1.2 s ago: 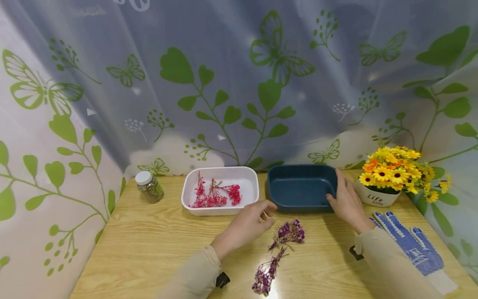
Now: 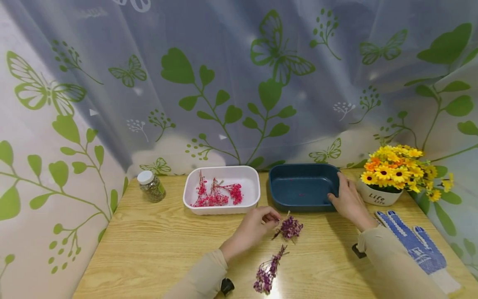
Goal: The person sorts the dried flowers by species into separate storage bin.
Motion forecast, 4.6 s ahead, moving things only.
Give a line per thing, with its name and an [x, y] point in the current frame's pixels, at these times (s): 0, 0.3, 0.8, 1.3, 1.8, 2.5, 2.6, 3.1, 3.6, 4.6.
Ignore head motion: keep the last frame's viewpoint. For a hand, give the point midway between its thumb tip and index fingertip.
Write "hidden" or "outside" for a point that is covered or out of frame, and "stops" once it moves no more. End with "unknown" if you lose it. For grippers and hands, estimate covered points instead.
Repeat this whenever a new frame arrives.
purple dried flower sprig: [291, 228] [294, 228] [283, 248] [286, 242] [284, 219] [285, 193] [286, 192] [286, 193] [287, 196] [283, 198]
left hand: [278, 217] [279, 216] [281, 219] [283, 220] [282, 200] [282, 176] [282, 176] [282, 175] [283, 177] [276, 167]
right hand: [329, 180] [329, 180] [329, 181] [331, 179] [341, 181] [339, 185] [339, 185] [339, 185] [338, 186] [339, 181]

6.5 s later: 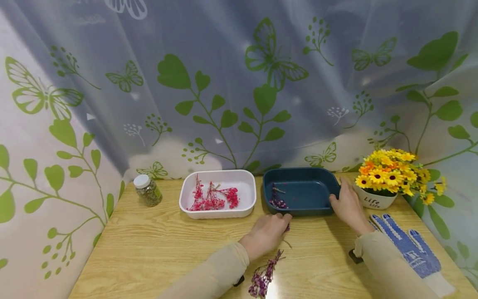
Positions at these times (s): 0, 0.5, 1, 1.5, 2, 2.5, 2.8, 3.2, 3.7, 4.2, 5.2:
small purple dried flower sprig: [287, 228] [287, 231] [293, 207] [282, 180] [280, 179] [285, 194] stops
left hand: [283, 222] [284, 226] [295, 207] [285, 180] [284, 180] [281, 180] [281, 177] [282, 176] [287, 203] [283, 228] [272, 261]

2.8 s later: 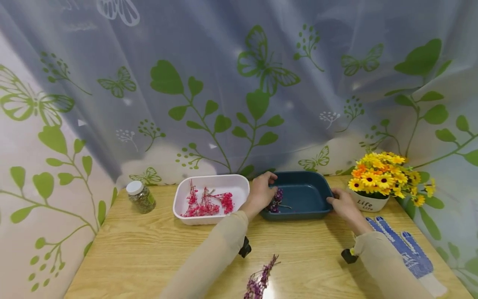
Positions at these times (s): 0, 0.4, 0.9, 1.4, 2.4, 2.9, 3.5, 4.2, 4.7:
large purple dried flower bunch: [259, 281] [259, 281] [259, 281] [259, 281] [258, 291] [257, 282] [267, 257] [272, 235] [277, 213]
left hand: [275, 180] [276, 180] [281, 207] [278, 232] [267, 265] [263, 258] [274, 244] [278, 217] [281, 196]

